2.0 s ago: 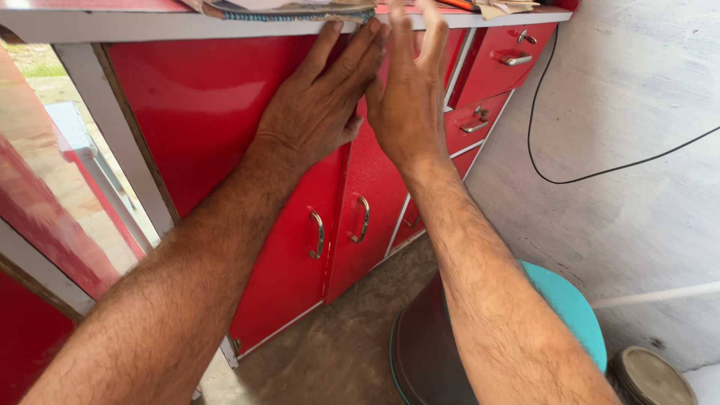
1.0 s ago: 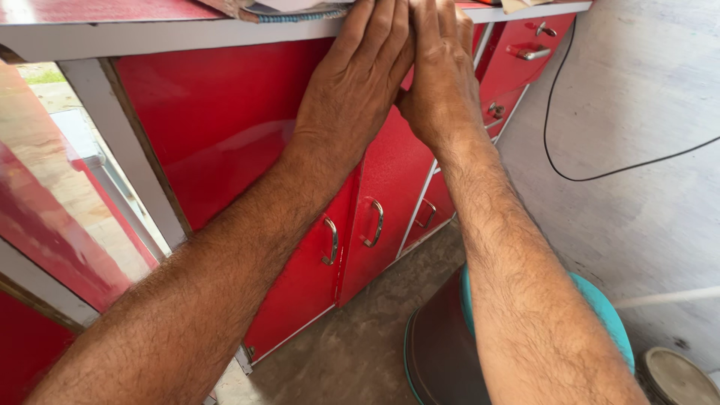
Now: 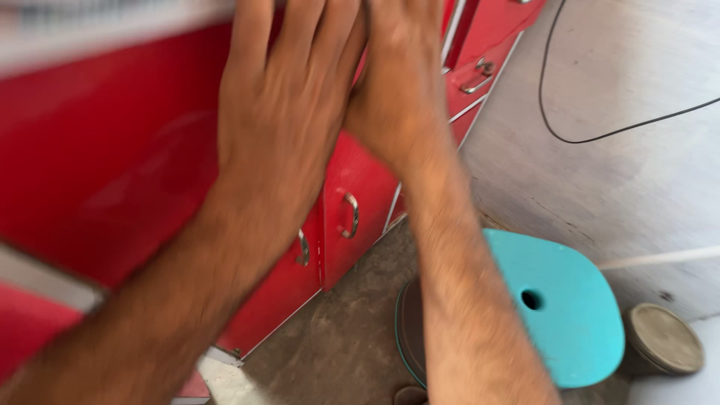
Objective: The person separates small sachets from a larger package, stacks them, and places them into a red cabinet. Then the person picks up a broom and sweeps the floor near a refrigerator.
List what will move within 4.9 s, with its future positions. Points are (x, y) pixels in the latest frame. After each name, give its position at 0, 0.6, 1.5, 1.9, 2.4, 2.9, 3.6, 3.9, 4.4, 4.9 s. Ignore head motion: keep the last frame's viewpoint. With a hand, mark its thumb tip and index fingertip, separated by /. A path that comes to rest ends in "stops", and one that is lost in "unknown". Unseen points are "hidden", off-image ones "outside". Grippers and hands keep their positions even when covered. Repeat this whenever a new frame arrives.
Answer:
left hand: (304, 72)/(325, 5) (342, 130)/(335, 14) unknown
right hand: (331, 60)/outside (369, 68)/outside unknown

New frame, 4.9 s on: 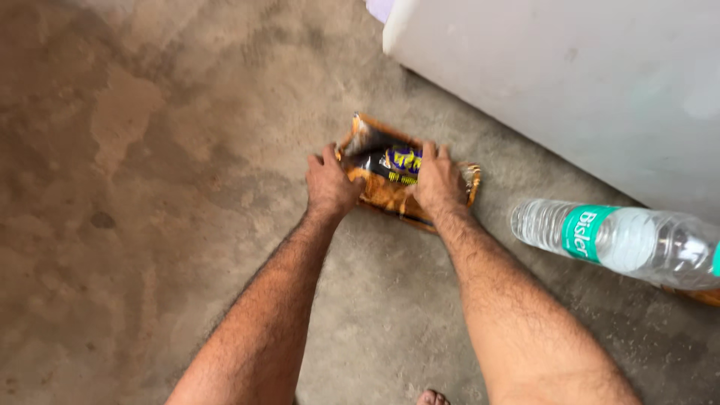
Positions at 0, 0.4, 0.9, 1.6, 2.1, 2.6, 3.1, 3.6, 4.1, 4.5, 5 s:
black and gold foil packet: (396, 174) (325, 148) hidden hidden hidden hidden hidden outside outside outside outside
left hand: (363, 182)/(332, 144) (349, 115)/(278, 100) unknown
right hand: (407, 184)/(424, 146) (369, 120)/(382, 110) unknown

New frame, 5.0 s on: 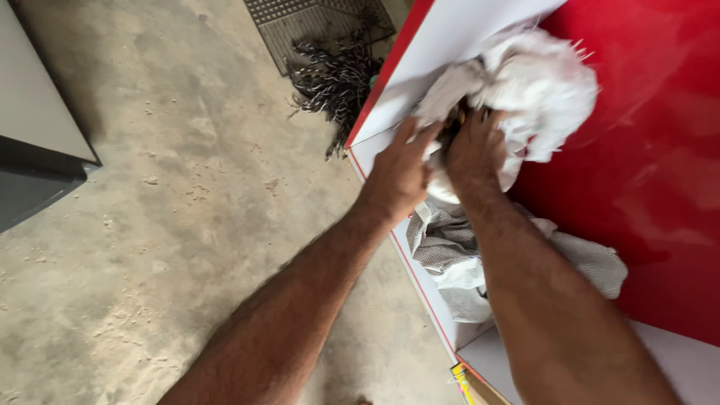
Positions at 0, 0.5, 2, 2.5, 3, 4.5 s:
white woven sack: (512, 107) (522, 124) (543, 143) stops
left hand: (423, 164)/(437, 113) (465, 170)/(508, 106) unknown
right hand: (446, 141)/(458, 115) (468, 129)/(474, 122) unknown

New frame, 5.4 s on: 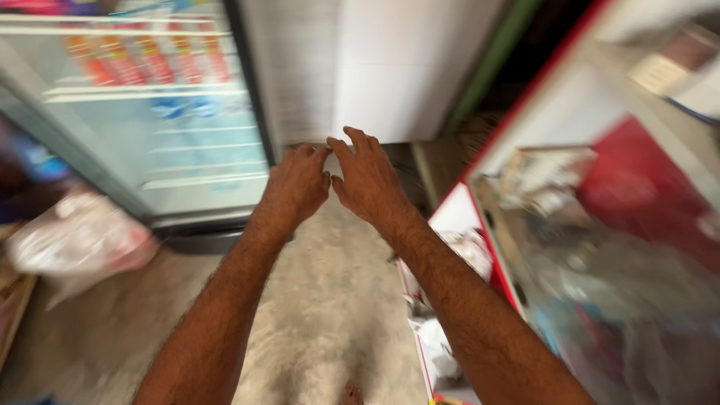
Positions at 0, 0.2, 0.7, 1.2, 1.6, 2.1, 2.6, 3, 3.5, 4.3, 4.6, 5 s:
left hand: (329, 177)/(326, 150) (382, 182)/(386, 154) (466, 312)/(489, 294) outside unknown
right hand: (336, 183)/(333, 142) (392, 189)/(401, 146) (469, 324)/(510, 300) outside unknown

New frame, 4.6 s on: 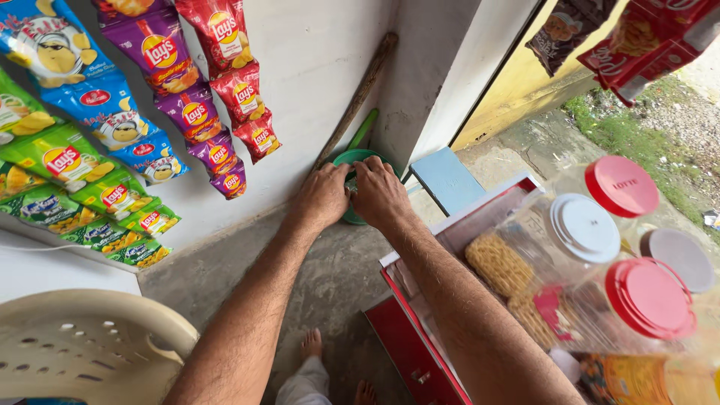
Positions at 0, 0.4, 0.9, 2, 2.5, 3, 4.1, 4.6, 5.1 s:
green-handled broom: (361, 135) (361, 135) (361, 135) (365, 143) (341, 156) (316, 164) (206, 239) outside hidden
left hand: (344, 189)/(344, 168) (348, 143)/(352, 122) (356, 131)/(361, 114) (355, 141)/(353, 127) (344, 145)/(339, 132) (316, 122)/(311, 122) (193, 254)/(173, 222) outside unknown
right hand: (353, 197)/(357, 163) (353, 151)/(361, 127) (361, 140)/(365, 122) (368, 129)/(374, 115) (339, 131)/(343, 126) (302, 100)/(308, 97) outside unknown

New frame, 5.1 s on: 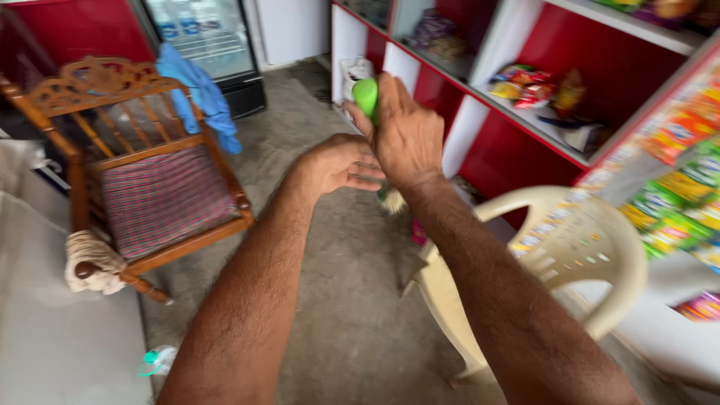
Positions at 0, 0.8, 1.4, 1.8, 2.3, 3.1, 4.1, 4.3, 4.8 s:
green-handled broom: (380, 158) (291, 68) (282, 19) (278, 6) outside (286, 20) (274, 57) (274, 64) (271, 66)
left hand: (377, 144)/(380, 148) (297, 75)/(292, 76) (280, 20)/(290, 32) (279, 11)/(286, 19) outside/(288, 5) (287, 24)/(285, 29) (279, 75)/(273, 76) stops
right hand: (344, 106)/(381, 91) (293, 61)/(293, 82) (274, 18)/(275, 27) (273, 4)/(273, 11) outside (286, 22)/(291, 25) (289, 66)/(288, 64) stops

